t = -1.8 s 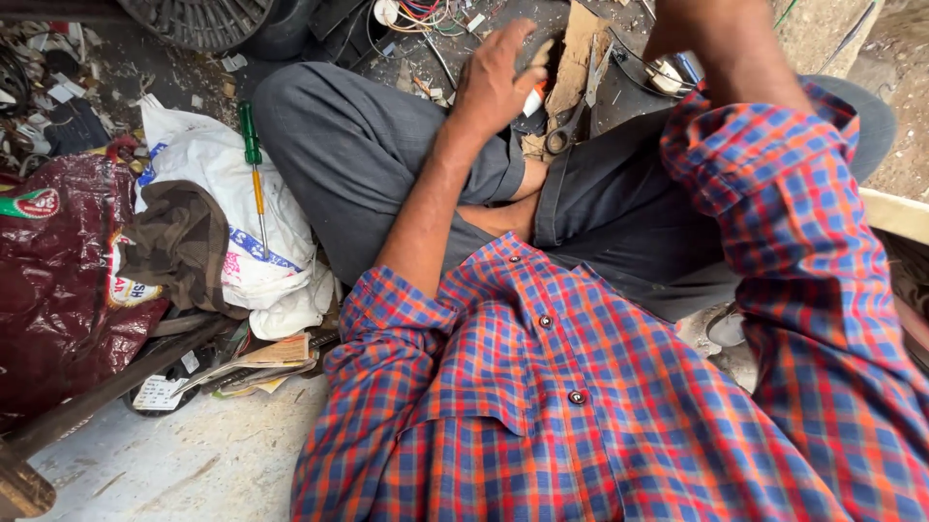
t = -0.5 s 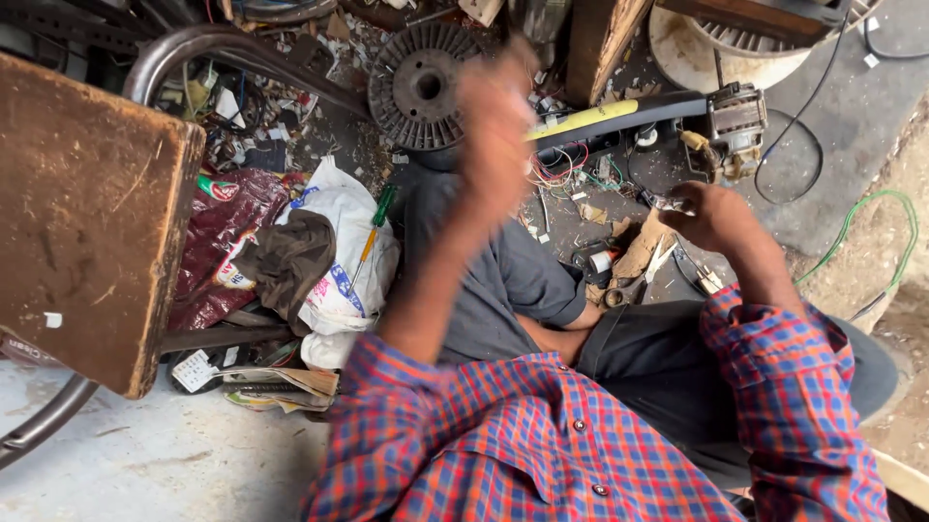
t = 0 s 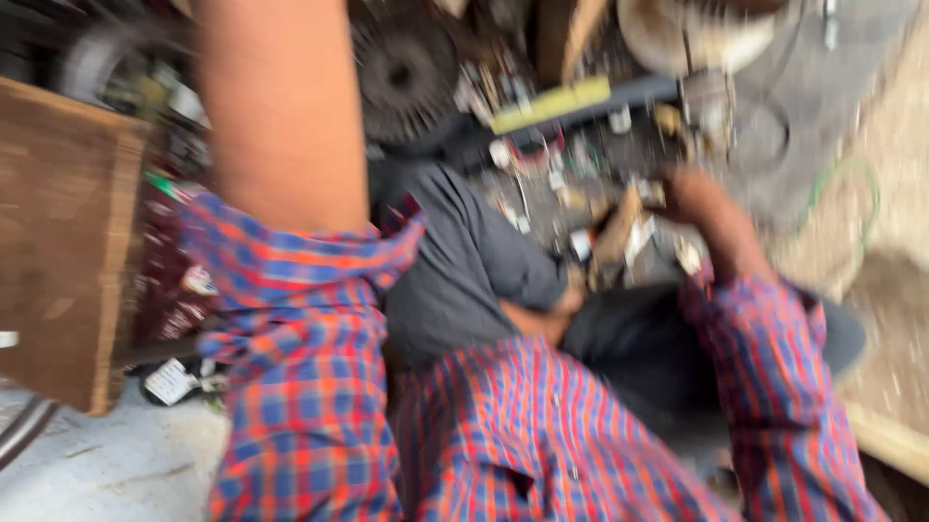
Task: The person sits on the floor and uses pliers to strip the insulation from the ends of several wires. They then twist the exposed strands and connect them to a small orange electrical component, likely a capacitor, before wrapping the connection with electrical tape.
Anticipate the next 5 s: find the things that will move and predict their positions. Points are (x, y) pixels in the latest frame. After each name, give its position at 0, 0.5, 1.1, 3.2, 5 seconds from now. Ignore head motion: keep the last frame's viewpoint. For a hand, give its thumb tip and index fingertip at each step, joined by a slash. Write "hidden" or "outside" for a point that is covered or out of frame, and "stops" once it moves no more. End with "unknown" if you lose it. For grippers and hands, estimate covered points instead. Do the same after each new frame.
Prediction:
white capacitor with orange top and wire leads: (584, 244) (584, 244) (597, 197) (587, 151) (576, 163)
right hand: (640, 200)/(646, 170) (628, 217)/(622, 181) (691, 201)/(715, 183) (678, 156)/(661, 170) (635, 146)/(638, 146)

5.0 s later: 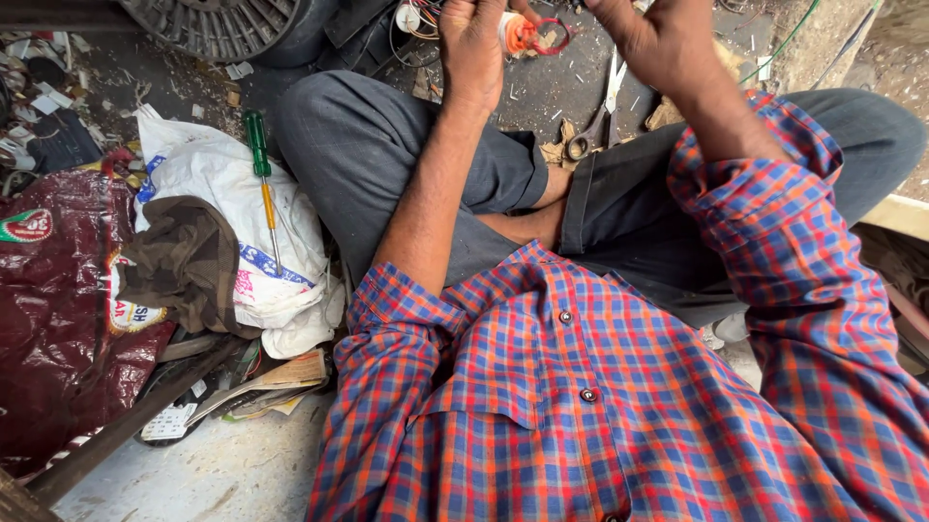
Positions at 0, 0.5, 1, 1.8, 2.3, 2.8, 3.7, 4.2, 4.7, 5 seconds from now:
white capacitor with orange top and wire leads: (515, 33) (532, 36) (566, 8) outside outside (596, 1) outside (560, 7) (563, 22) (567, 6)
left hand: outside outside/(533, 1) outside (707, 250)/(675, 243) (687, 314)/(663, 305) (648, 97)/(639, 55) (569, 34)/outside (559, 23)/(567, 7) (580, 35)/(566, 17) (574, 36)/outside
right hand: (591, 1)/outside (618, 15)/(610, 19) outside outside outside outside (606, 3)/(610, 11) outside unknown

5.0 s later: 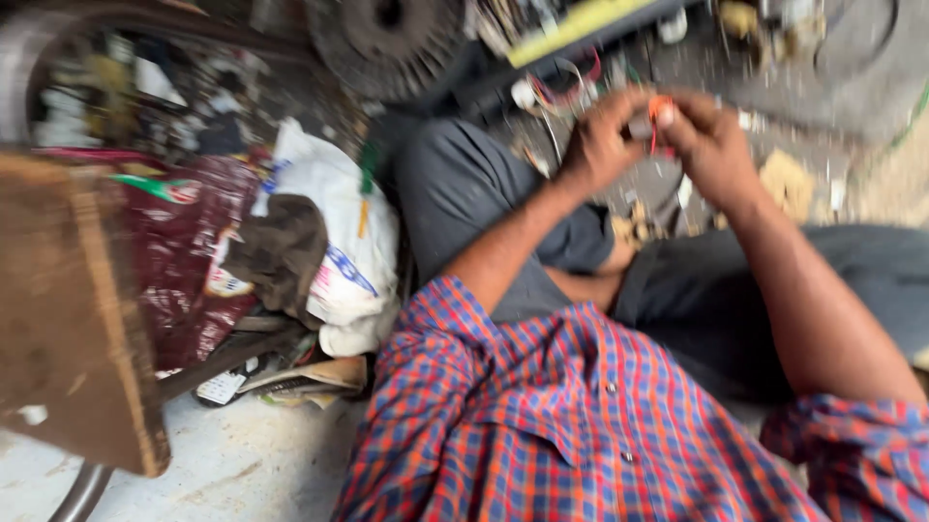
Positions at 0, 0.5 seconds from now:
left hand: (655, 140)/(650, 93) (579, 77)/(562, 25)
right hand: (666, 117)/(658, 103) (694, 88)/(674, 94)

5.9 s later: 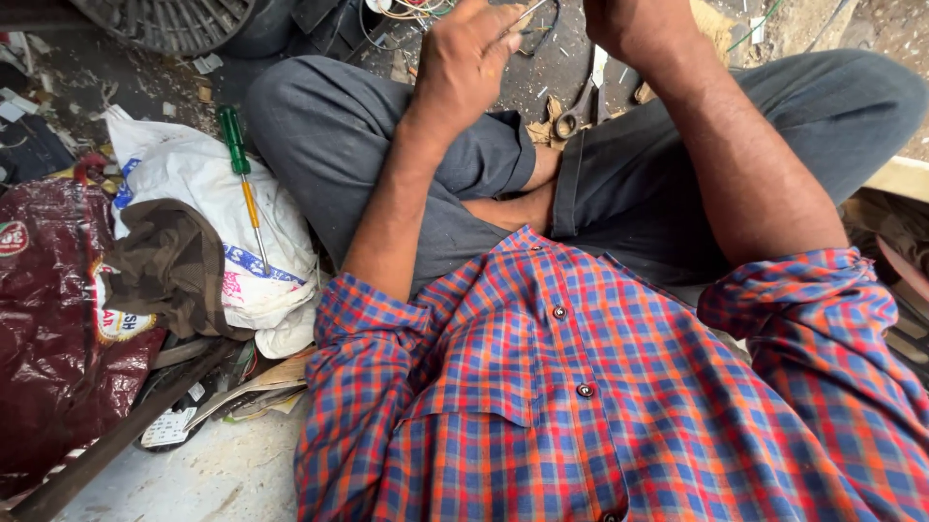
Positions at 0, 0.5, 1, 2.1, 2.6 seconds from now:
blue-handled screwdriver: (528, 10) hidden hidden hidden outside
left hand: (517, 37)/(522, 9) outside (538, 1)/outside (487, 5)/outside outside

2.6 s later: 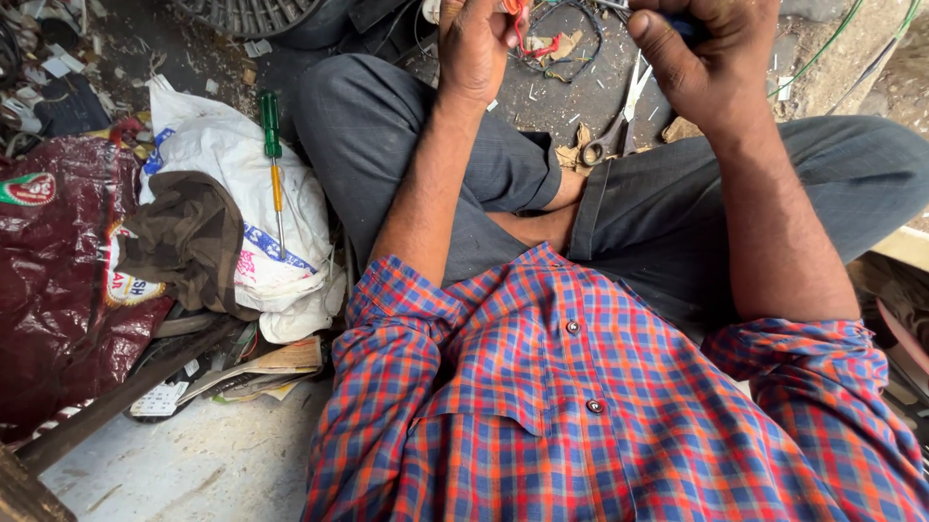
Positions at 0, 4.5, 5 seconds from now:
right hand: (638, 24)/(640, 23) (655, 52)/(658, 59) (662, 41)/(660, 54)

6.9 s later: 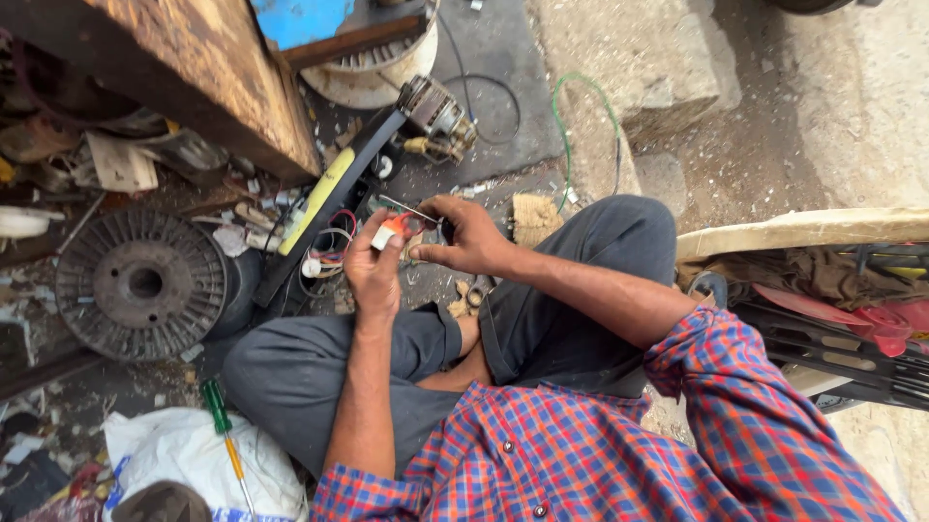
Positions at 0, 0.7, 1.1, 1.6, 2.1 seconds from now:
blue-handled screwdriver: (433, 222) (437, 202) (439, 190) (445, 197) (451, 202)
left hand: (396, 236)/(384, 210) (412, 238)/(397, 220) (403, 240)/(390, 216) (410, 239)/(382, 219) (414, 243)/(395, 219)
right hand: (420, 247)/(423, 214) (425, 235)/(423, 224) (421, 231)/(417, 230) (416, 228)/(422, 222) (429, 221)/(430, 212)

